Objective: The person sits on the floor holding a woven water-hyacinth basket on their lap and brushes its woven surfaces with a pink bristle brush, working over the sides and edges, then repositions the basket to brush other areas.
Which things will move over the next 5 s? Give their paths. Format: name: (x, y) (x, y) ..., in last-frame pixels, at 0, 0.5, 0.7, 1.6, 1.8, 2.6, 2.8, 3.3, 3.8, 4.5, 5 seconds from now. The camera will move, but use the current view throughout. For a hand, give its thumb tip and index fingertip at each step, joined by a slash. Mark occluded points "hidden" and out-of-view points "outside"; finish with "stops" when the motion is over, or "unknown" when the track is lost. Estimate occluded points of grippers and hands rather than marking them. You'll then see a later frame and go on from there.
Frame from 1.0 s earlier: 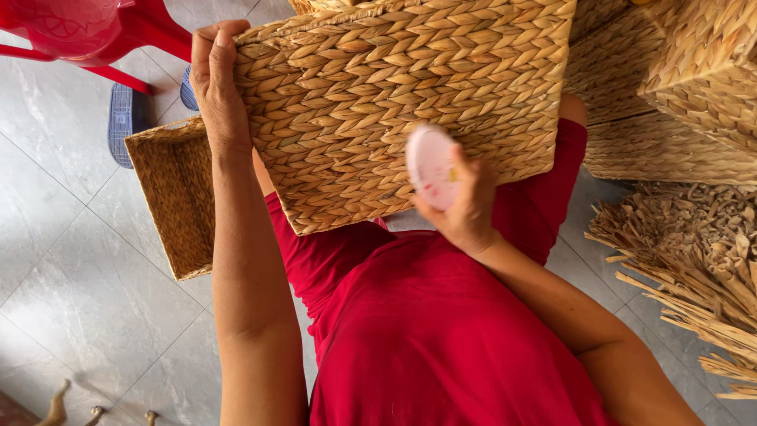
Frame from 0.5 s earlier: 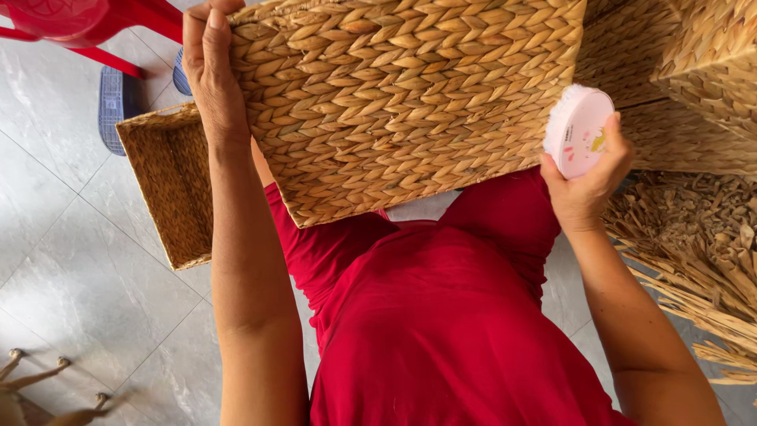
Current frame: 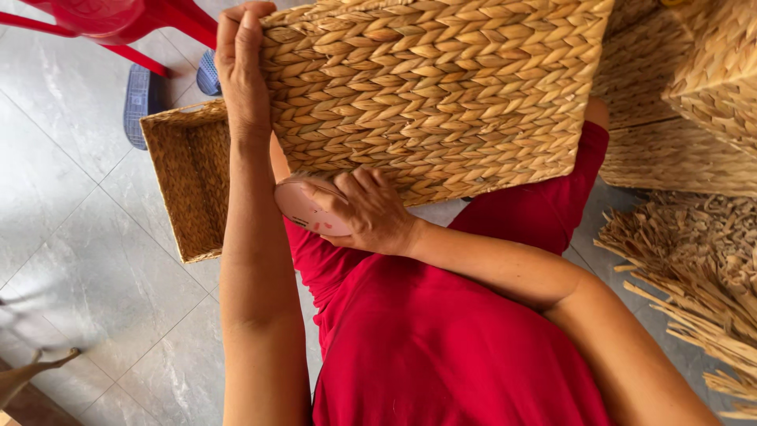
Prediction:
large rectangular woven basket: (428, 101) (430, 95) (425, 95) (439, 90) (437, 85) (432, 84) (439, 83) (440, 84) (435, 86) (432, 92) (438, 91)
pink oval bristle brush: (313, 206) (591, 117) (454, 126) (436, 31) outside (463, 13) outside (285, 92) (553, 16) (554, 11) (302, 74)
left hand: (245, 18)/(266, 13) (243, 23)/(263, 17) (242, 22)/(262, 16) (247, 17)/(270, 10) (233, 15)/(271, 8) (230, 18)/(269, 5) (236, 7)/outside (220, 14)/outside (215, 22)/(267, 2) (228, 23)/(264, 9) (221, 21)/(267, 5)
right hand: (323, 232)/(316, 186) (536, 138)/(610, 107) (435, 154)/(490, 108) (423, 64)/(474, 4) (568, 32)/outside (443, 47)/outside (563, 30)/outside (292, 131)/(299, 52) (500, 44)/outside (507, 45)/outside (299, 113)/(321, 32)

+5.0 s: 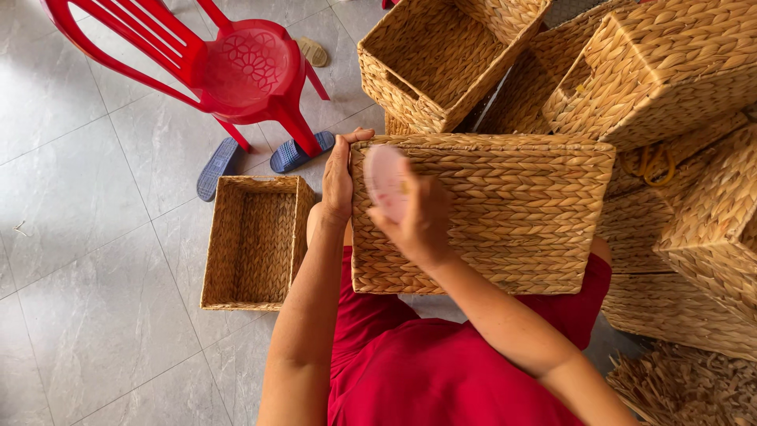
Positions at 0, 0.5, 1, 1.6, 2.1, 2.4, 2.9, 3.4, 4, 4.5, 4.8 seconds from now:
large rectangular woven basket: (477, 214) (475, 212) (480, 210) (469, 206) (464, 203) (461, 206) (461, 206) (461, 206) (466, 204) (472, 205) (464, 203)
pink oval bristle brush: (387, 182) (598, 195) (371, 208) (537, 186) (470, 98) (469, 103) (460, 114) (462, 115) (443, 191) (451, 183) (596, 172)
left hand: (338, 138)/(369, 135) (345, 139)/(369, 135) (341, 137)/(368, 133) (351, 127)/(376, 122) (349, 127)/(372, 121) (389, 173)/(389, 141) (433, 352)/(491, 339) (368, 115)/(365, 99) (367, 139)/(373, 141) (365, 133)/(374, 137) (358, 133)/(370, 131)
right hand: (374, 207)/(411, 161) (556, 204)/(620, 186) (365, 235)/(392, 187) (507, 210)/(548, 185) (452, 129)/(487, 85) (462, 127)/(491, 86) (454, 144)/(484, 99) (455, 144)/(489, 98) (445, 207)/(479, 177) (440, 204)/(493, 177) (559, 187)/(617, 171)

